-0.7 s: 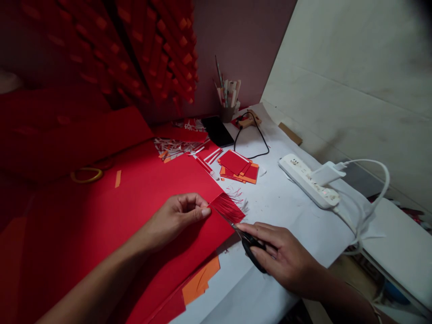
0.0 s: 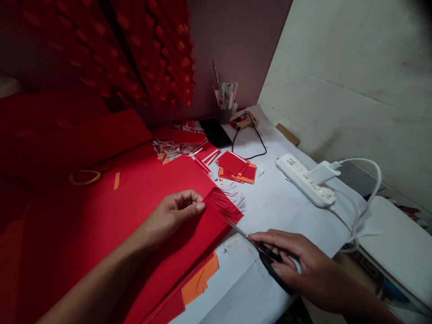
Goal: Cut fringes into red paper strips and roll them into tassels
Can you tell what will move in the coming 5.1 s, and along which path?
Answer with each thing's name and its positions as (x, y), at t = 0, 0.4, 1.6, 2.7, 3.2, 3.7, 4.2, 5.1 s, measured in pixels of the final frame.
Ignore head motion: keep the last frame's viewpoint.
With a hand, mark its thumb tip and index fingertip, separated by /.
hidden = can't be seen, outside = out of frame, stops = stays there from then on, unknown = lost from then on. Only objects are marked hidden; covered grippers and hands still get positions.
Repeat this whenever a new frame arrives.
black-handled scissors: (263, 250) (258, 248) (256, 245) (254, 245) (252, 241) (252, 243) (248, 240) (249, 241)
left hand: (210, 204)/(201, 209) (211, 203)/(201, 209) (210, 202)/(201, 208) (211, 205)/(202, 211) (212, 206)/(203, 212) (213, 208)/(204, 215) stops
right hand: (273, 268)/(249, 242) (267, 267)/(244, 238) (265, 263)/(241, 235) (264, 261)/(240, 238) (261, 256)/(237, 234) (261, 258)/(237, 236) (256, 255)/(234, 233) (255, 251)/(233, 233)

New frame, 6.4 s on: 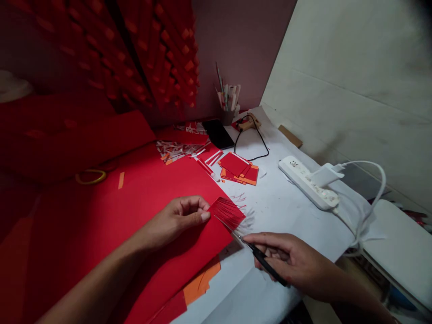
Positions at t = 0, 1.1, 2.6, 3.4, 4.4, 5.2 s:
right hand: (257, 262)/(239, 243) (270, 271)/(247, 245) (269, 270)/(245, 242) (268, 270)/(244, 243) (268, 264)/(244, 240) (264, 261)/(240, 235)

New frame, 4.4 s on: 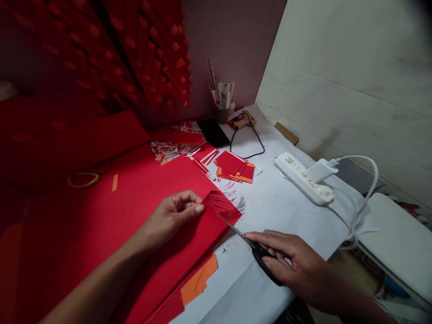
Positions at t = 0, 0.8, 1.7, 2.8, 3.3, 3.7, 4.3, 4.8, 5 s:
black-handled scissors: (256, 248) (252, 244) (247, 243) (245, 244) (245, 243) (245, 242) (255, 250) (257, 250) (254, 248)
left hand: (208, 204)/(199, 210) (209, 208)/(201, 214) (211, 211)/(203, 218) (212, 211)/(203, 219) (210, 211)/(203, 219) (210, 212)/(203, 219) (207, 205)/(200, 211) (204, 201)/(197, 207) (205, 202)/(198, 207)
right hand: (265, 262)/(241, 239) (261, 258)/(237, 234) (255, 258)/(233, 233) (253, 256)/(231, 234) (252, 253)/(230, 233) (252, 254)/(230, 234) (254, 258)/(239, 242) (264, 263)/(243, 240) (263, 263)/(240, 237)

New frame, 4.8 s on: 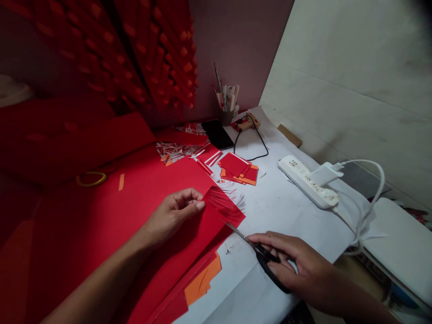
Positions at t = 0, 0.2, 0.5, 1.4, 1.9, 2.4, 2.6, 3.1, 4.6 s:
black-handled scissors: (261, 252) (258, 250) (257, 249) (257, 249) (257, 249) (257, 247) (257, 247) (258, 248) (252, 244)
right hand: (268, 265)/(247, 242) (267, 265)/(244, 239) (266, 266)/(243, 238) (265, 266)/(243, 238) (265, 265)/(242, 239) (264, 260)/(242, 238) (264, 260)/(242, 238) (263, 259)/(242, 239) (260, 257)/(237, 236)

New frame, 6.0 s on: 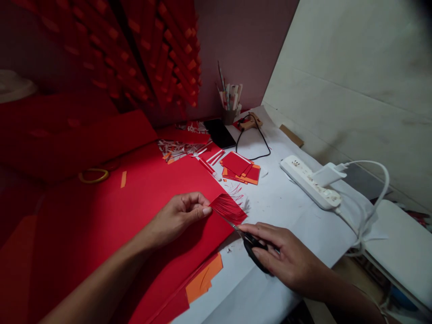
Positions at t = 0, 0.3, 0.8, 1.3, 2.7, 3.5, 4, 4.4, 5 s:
black-handled scissors: (248, 239) (248, 240) (248, 240) (250, 242) (270, 259) (261, 254) (261, 252) stops
right hand: (254, 251)/(234, 230) (254, 251)/(234, 230) (254, 249)/(234, 227) (255, 251)/(235, 233) (282, 276)/(259, 246) (269, 269)/(245, 243) (267, 266)/(244, 241) stops

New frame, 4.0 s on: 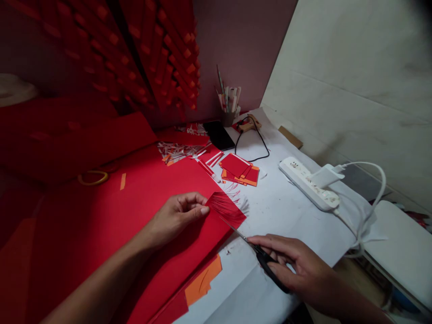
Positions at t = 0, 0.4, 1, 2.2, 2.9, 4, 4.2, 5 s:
black-handled scissors: (261, 254) (260, 253) (259, 252) (254, 248) (251, 244) (249, 243) (250, 243) (246, 241)
right hand: (267, 268)/(244, 243) (267, 265)/(244, 242) (267, 267)/(243, 244) (262, 261)/(241, 241) (258, 258)/(238, 239) (256, 255)/(236, 235) (256, 255)/(236, 236) (252, 252)/(233, 233)

